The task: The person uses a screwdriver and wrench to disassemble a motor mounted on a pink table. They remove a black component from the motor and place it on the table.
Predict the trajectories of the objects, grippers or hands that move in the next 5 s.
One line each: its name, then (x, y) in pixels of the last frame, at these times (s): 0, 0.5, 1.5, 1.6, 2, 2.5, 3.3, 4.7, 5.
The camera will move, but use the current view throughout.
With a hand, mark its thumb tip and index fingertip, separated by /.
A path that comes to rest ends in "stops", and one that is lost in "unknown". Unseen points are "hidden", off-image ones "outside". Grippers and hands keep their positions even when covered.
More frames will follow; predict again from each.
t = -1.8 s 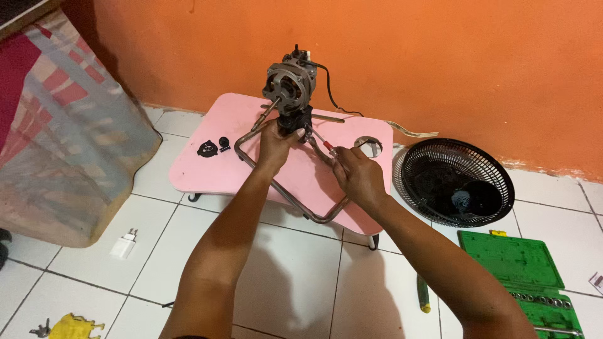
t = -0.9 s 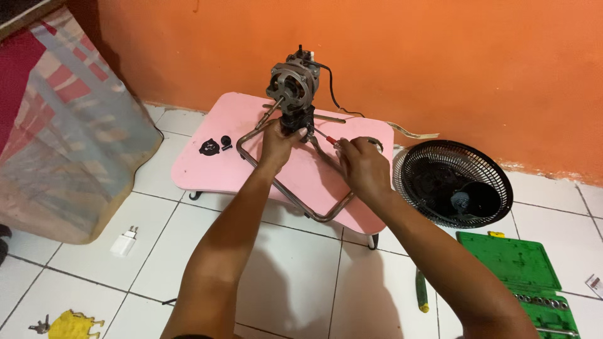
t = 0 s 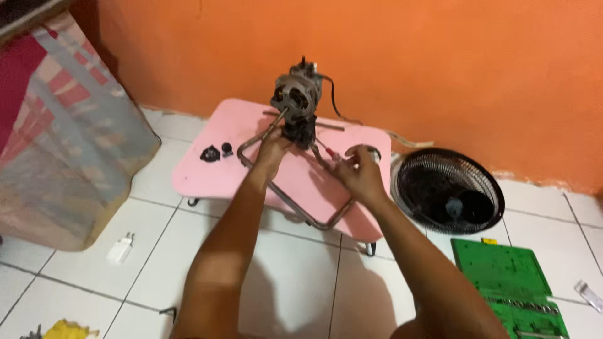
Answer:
left hand: (292, 135)/(297, 126) (288, 128)/(294, 124) (286, 125)/(290, 119) (286, 123)/(291, 120) (281, 121)/(286, 116) (283, 122)/(288, 115) (289, 122)/(291, 118) (285, 132)/(290, 120) (289, 132)/(293, 125)
right hand: (337, 159)/(347, 156) (336, 161)/(346, 157) (335, 162)/(338, 157) (336, 162)/(338, 153) (343, 155)/(336, 166) (340, 154)/(343, 150) (333, 161)/(330, 165) (338, 159)/(339, 150) (330, 156)/(330, 167)

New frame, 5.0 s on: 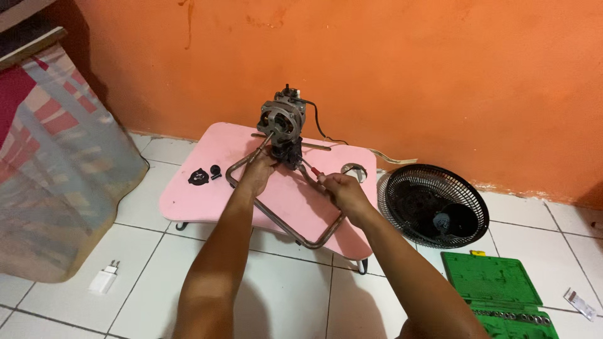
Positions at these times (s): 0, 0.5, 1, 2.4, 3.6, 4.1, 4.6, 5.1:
fan motor on tubular metal stand: (283, 129) (282, 129) (282, 129) (282, 132) (298, 133) (289, 131) (303, 135) (294, 133)
red-handled screwdriver: (317, 172) (316, 172) (317, 170) (316, 175) (316, 161) (309, 154) hidden hidden
left hand: (277, 155)/(282, 148) (276, 152)/(281, 148) (276, 153)/(280, 148) (279, 152)/(280, 143) (288, 149)/(294, 146) (280, 146)/(282, 144) (289, 149)/(286, 145) (287, 148)/(283, 147)
right hand: (319, 177)/(318, 188) (331, 177)/(324, 174) (321, 178)/(322, 169) (321, 181)/(329, 181) (307, 172)/(305, 163) (300, 157)/(295, 154) (307, 135)/(297, 140) (301, 129)/(300, 139)

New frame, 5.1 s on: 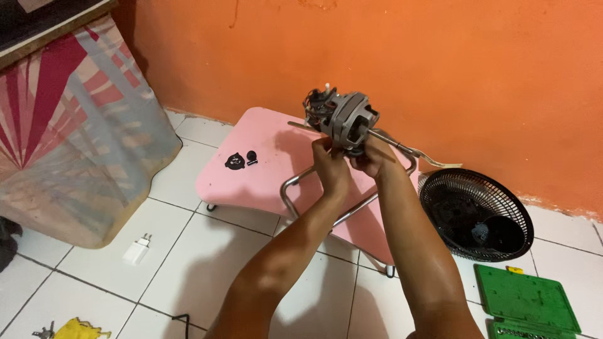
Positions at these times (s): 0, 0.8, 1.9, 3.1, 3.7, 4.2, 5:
right hand: (354, 123)/(351, 133) (355, 161)/(354, 149) (350, 154)/(349, 148) (348, 154)/(347, 150) stops

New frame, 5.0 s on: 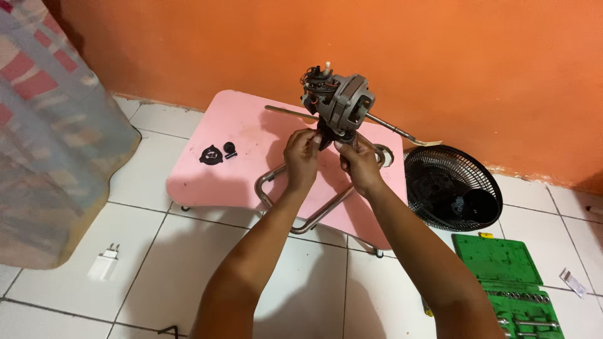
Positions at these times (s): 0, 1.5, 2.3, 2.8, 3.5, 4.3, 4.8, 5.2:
red-handled screwdriver: hidden hidden hidden (355, 138) (368, 150) (387, 166) stops
left hand: (318, 137)/(317, 133) (319, 133)/(322, 119) (336, 148)/(325, 130) (332, 148)/(331, 135) (349, 144)/(340, 133) (347, 144)/(340, 126) stops
right hand: (338, 144)/(338, 140) (337, 143)/(337, 144) (339, 149)/(338, 141) (346, 158)/(343, 146) (375, 165)/(378, 158) (396, 180)/(395, 169) stops

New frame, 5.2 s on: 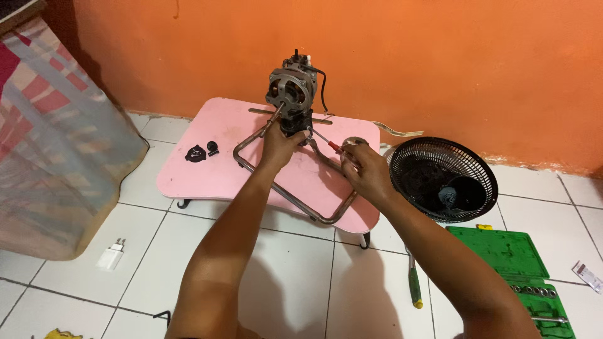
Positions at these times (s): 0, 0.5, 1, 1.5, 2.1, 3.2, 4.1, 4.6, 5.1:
right hand: (344, 159)/(344, 149) (344, 160)/(342, 150) (344, 158)/(341, 147) (339, 155)/(340, 152) (338, 146)/(336, 157) (336, 153)/(340, 151) stops

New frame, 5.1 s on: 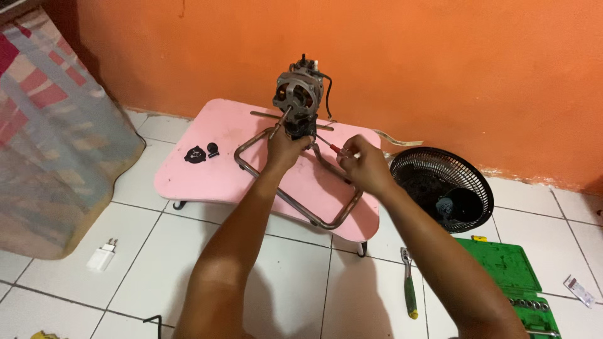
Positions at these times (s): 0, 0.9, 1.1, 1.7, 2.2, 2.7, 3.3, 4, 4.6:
right hand: (342, 155)/(347, 151) (340, 156)/(342, 151) (345, 158)/(345, 145) (340, 154)/(344, 166) (341, 153)/(336, 159) (340, 147)/(335, 157) (341, 154)/(344, 149) (343, 155)/(346, 144) (338, 152)/(334, 152)

